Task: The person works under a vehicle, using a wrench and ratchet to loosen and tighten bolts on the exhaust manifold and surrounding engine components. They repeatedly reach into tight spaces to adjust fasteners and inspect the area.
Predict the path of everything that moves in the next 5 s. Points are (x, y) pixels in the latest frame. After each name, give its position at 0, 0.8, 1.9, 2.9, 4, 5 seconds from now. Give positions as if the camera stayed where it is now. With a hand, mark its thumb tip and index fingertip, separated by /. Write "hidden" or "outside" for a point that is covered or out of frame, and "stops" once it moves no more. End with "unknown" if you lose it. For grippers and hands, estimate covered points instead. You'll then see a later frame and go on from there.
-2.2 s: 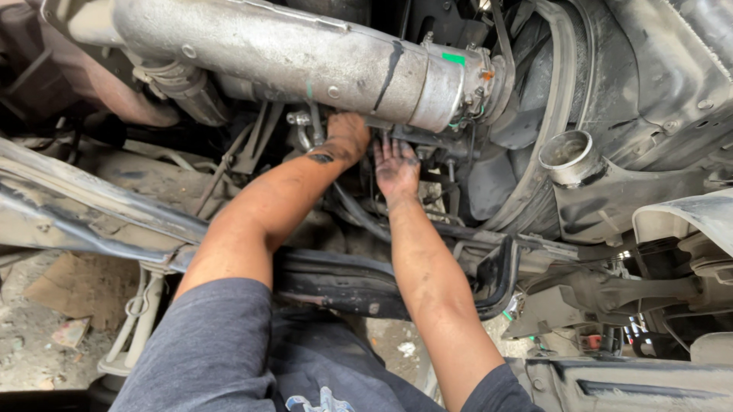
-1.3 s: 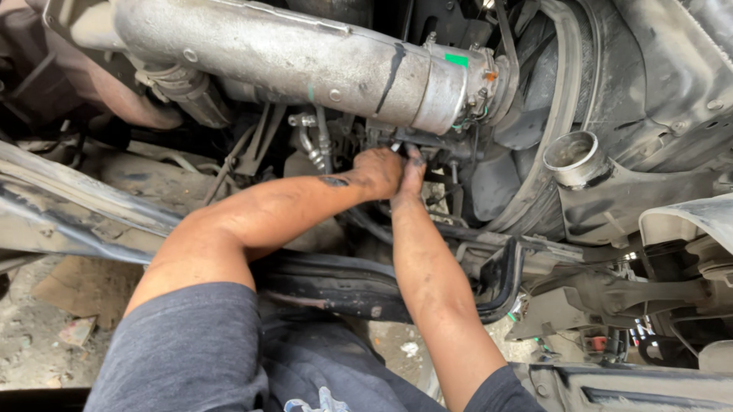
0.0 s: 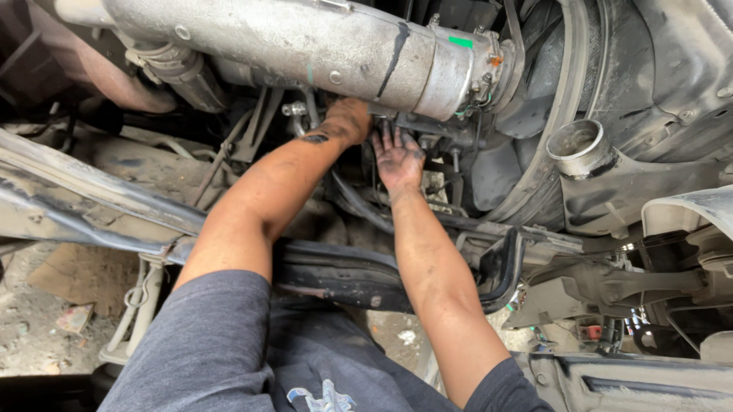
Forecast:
left hand: (364, 119)/(362, 113) (373, 168)/(373, 158) (375, 100)/(370, 83) (362, 136)/(357, 117) (367, 152)/(358, 138) (366, 107)/(362, 103)
right hand: (406, 134)/(401, 118) (406, 130)/(397, 129) (404, 133)/(400, 121) (408, 129)/(400, 116) (401, 125)/(385, 117) (405, 129)/(396, 111)

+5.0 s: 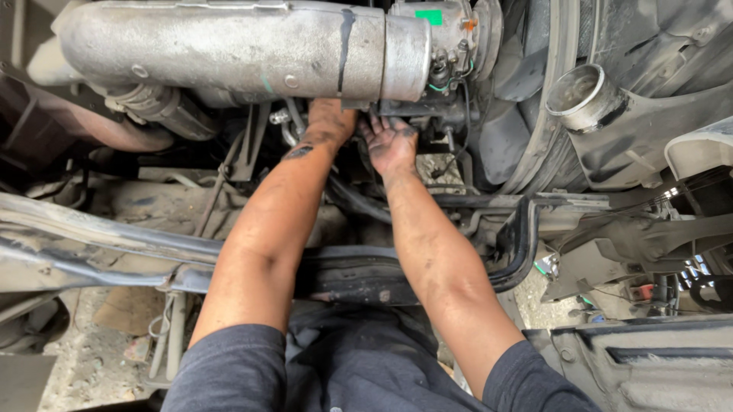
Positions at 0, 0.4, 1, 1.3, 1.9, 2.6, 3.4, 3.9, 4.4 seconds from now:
left hand: (353, 102)/(349, 99) (356, 98)/(352, 89) (353, 101)/(350, 93) (353, 117)/(353, 109) (370, 113)/(349, 116) (372, 116)/(352, 122) (353, 123)/(354, 122) (359, 86)/(352, 72) (358, 92)/(353, 81)

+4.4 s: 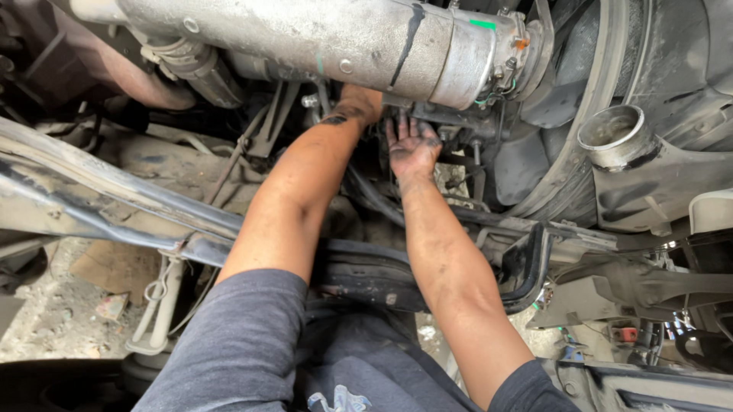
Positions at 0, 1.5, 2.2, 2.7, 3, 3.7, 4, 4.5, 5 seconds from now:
left hand: (391, 90)/(386, 77) (386, 102)/(388, 95) (385, 111)/(389, 100) (392, 109)/(389, 104) (396, 109)/(388, 108) (384, 118)/(390, 106) (381, 114)/(389, 99) (384, 115)/(385, 113) (382, 111)/(381, 107)

